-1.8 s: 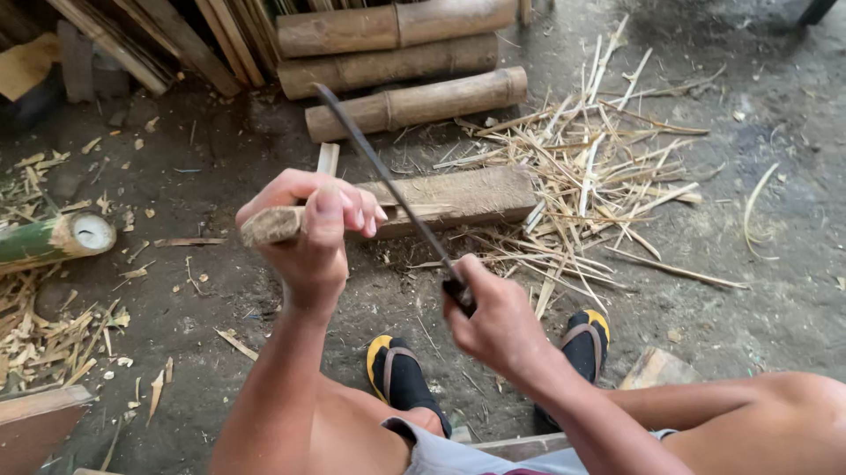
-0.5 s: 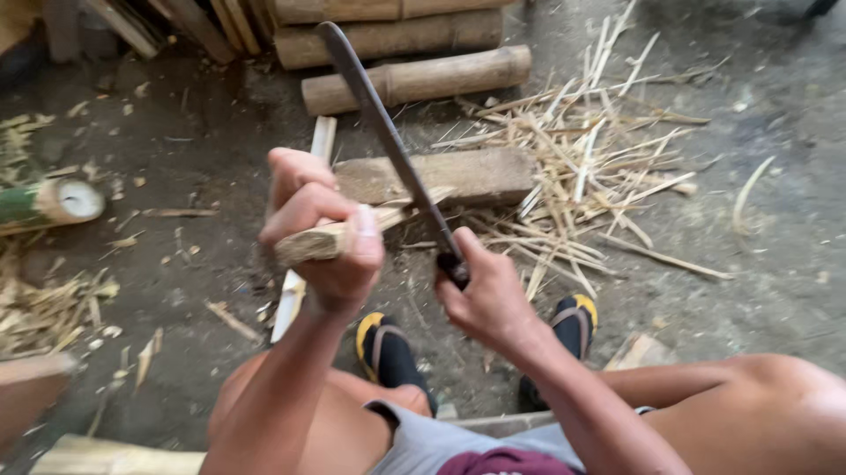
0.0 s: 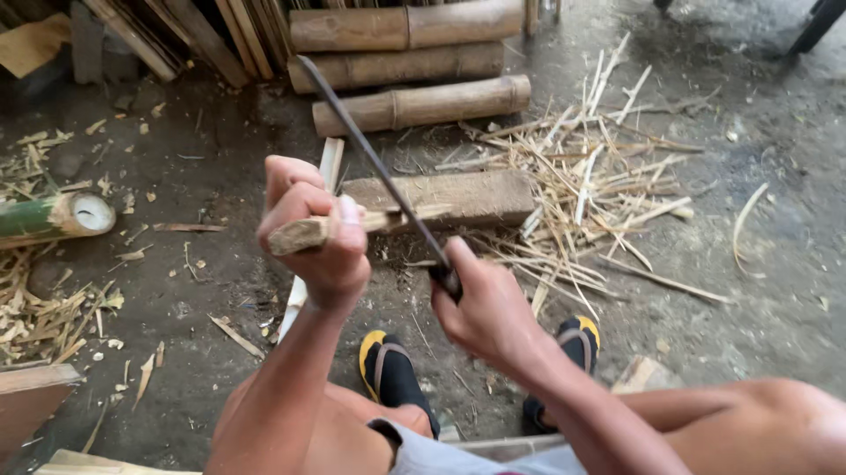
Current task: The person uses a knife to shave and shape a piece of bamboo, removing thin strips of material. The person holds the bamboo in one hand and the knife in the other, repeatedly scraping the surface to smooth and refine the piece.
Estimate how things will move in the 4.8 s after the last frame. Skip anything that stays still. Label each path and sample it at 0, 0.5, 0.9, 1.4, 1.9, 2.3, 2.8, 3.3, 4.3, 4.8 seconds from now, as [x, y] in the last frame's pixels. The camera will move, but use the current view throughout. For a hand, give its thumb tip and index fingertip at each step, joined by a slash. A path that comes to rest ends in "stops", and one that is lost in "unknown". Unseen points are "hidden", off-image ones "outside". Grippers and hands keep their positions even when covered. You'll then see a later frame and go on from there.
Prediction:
long knife with blue handle: [390, 187] [376, 184] [423, 199] [478, 229] [500, 221] [421, 201] [418, 210] [446, 201] [475, 243] [437, 204]
split bamboo slat: [360, 223] [336, 198] [332, 200] [335, 173] [345, 185] [345, 192] [328, 185] [321, 188] [311, 194] [325, 185]
left hand: [348, 212]/[335, 227] [313, 177]/[318, 198] [308, 176]/[330, 198] [284, 153]/[306, 179] [314, 163]/[335, 187] [308, 171]/[332, 197] [258, 171]/[281, 189] [244, 164]/[276, 191] [228, 164]/[259, 188] [248, 158]/[282, 186]
right hand: [440, 278]/[454, 269] [437, 265]/[446, 257] [453, 266]/[460, 258] [476, 261]/[482, 255] [482, 245]/[487, 241] [461, 283]/[466, 270] [448, 269]/[457, 252] [455, 264]/[460, 250] [475, 260]/[482, 239] [444, 255]/[443, 206]

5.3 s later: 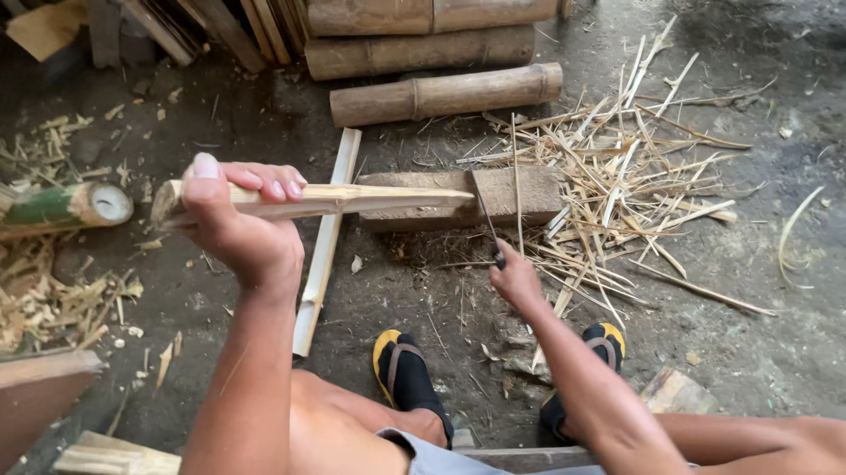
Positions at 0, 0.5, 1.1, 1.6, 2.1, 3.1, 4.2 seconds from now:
long knife with blue handle: [490, 231] [489, 237] [493, 245] [427, 193] [440, 208] [496, 232] [494, 247]
split bamboo slat: [321, 199] [312, 208] [325, 212] [367, 172] [354, 187] [334, 168] [351, 181]
left hand: [203, 171]/[241, 197] [178, 175]/[222, 200] [221, 161]/[255, 189] [372, 174]/[338, 154] [331, 168]/[310, 159] [303, 130]/[280, 124] [342, 153]/[313, 143]
right hand: [490, 274]/[494, 240] [487, 276]/[485, 239] [500, 272]/[501, 241] [469, 294]/[467, 243] [470, 291]/[468, 244] [503, 268]/[505, 244] [494, 278]/[495, 268]

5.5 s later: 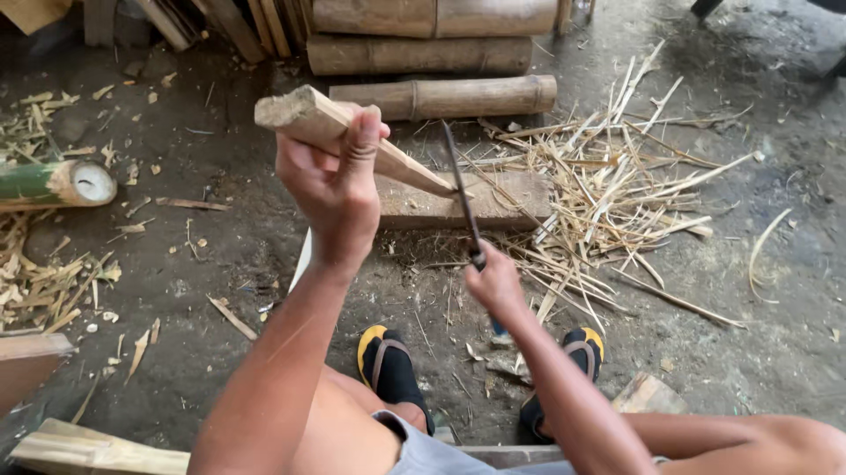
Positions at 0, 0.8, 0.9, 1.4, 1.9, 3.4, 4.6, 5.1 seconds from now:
long knife with blue handle: [471, 222] [469, 202] [467, 209] [481, 222] [449, 196] [478, 224] [470, 245] [470, 245]
split bamboo slat: [370, 150] [357, 144] [356, 151] [353, 145] [347, 135] [359, 143] [449, 332] [480, 378]
left hand: [367, 115]/[351, 112] [340, 106]/[321, 108] [332, 107]/[313, 109] [325, 102]/[310, 102] [326, 94]/[316, 95] [369, 105]/[353, 123] [510, 310]/[488, 281] [541, 377]/[533, 354]
right hand: [470, 273]/[469, 238] [475, 267]/[477, 232] [474, 263]/[476, 234] [488, 268]/[488, 246] [468, 264]/[468, 236] [484, 271]/[486, 246] [461, 302]/[473, 263] [487, 311]/[474, 292]

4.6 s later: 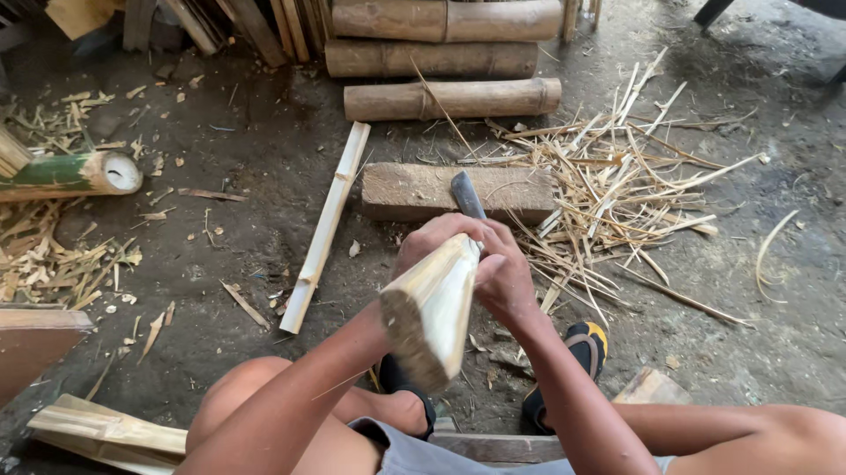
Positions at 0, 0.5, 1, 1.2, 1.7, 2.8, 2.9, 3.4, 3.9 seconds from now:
split bamboo slat: [443, 290] [466, 320] [485, 318] [484, 322] [473, 320] [491, 313] [504, 310] [312, 160] [120, 420]
left hand: [497, 261]/[478, 234] [516, 302]/[508, 278] [525, 308]/[510, 290] [521, 311]/[509, 291] [514, 315]/[500, 295] [527, 300]/[514, 281] [532, 299]/[521, 279] [319, 125]/[307, 134] [215, 376]/[200, 404]
right hand: [458, 270]/[470, 233] [480, 274]/[469, 258] [476, 264]/[465, 249] [474, 265]/[464, 249] [472, 268]/[461, 254] [485, 258]/[475, 246] [481, 260]/[473, 246] [422, 284]/[435, 266] [292, 426]/[272, 389]

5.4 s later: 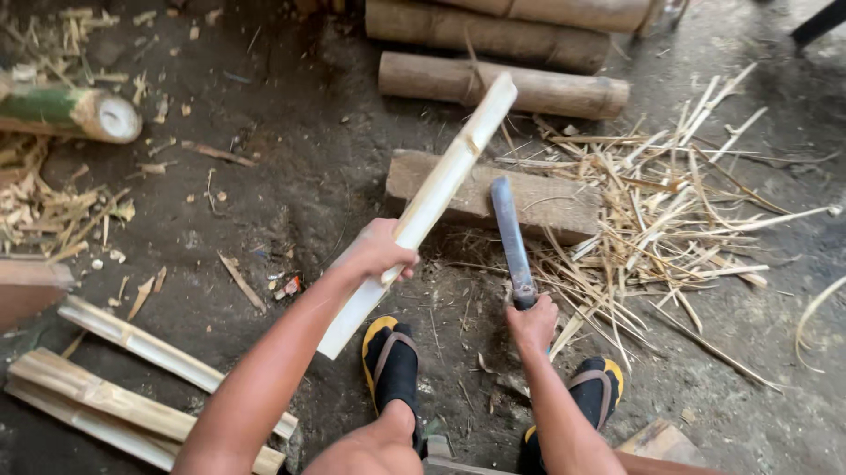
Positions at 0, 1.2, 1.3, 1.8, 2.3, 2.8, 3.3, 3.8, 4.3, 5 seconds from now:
long knife with blue handle: [517, 257] [658, 365] [700, 388] [821, 364] [795, 278] [710, 276] [623, 284] [609, 256] [599, 279] [652, 316]
split bamboo slat with pale inside: [420, 215] [466, 177] [468, 206] [463, 248] [470, 251] [445, 251] [430, 246] [406, 238] [432, 233] [422, 224]
left hand: [413, 257]/[414, 241] [563, 235]/[560, 240] [585, 264]/[580, 262] [584, 318]/[571, 304] [594, 324]/[578, 304] [561, 302]/[541, 283] [527, 258]/[514, 244] [494, 232]/[478, 223] [513, 240]/[500, 231] [491, 260]/[482, 257]
right hand: [508, 304]/[531, 301] [555, 323]/[569, 315] [565, 335]/[581, 326] [569, 349]/[580, 339] [571, 334]/[589, 328] [552, 325]/[569, 315] [540, 298]/[553, 290] [529, 294]/[543, 284] [541, 299]/[557, 293] [533, 325]/[548, 318]

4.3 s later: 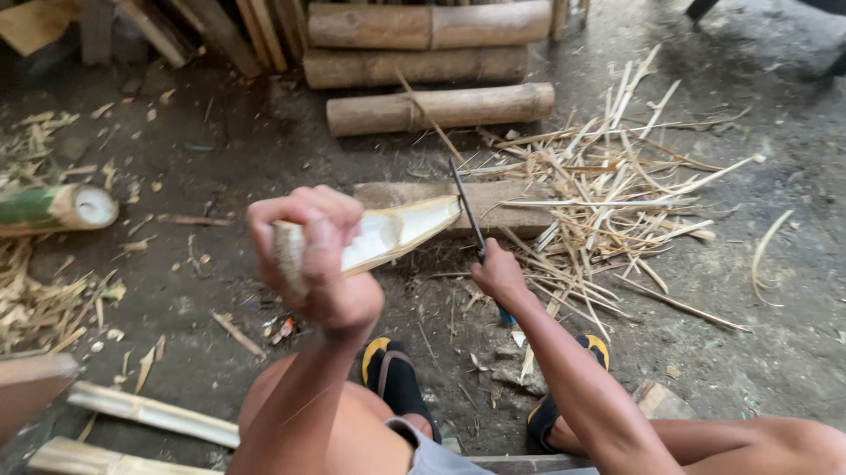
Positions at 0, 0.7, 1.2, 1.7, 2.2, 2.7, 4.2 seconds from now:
long knife with blue handle: [477, 235] [447, 236] [471, 243] [492, 250] [438, 212] [441, 217] [427, 205]
split bamboo slat with pale inside: [373, 237] [365, 257] [365, 253] [350, 228] [414, 290] [400, 299] [358, 259]
left hand: [320, 229]/[315, 225] [302, 252]/[304, 251] [293, 235]/[297, 232] [250, 185]/[279, 164] [428, 280]/[427, 290] [431, 279]/[404, 272] [374, 213]/[380, 242]
right hand: [476, 267]/[488, 257] [457, 293]/[469, 282] [470, 287]/[480, 276] [491, 280]/[499, 271] [472, 297]/[482, 294] [469, 307]/[479, 298] [452, 276]/[461, 267]

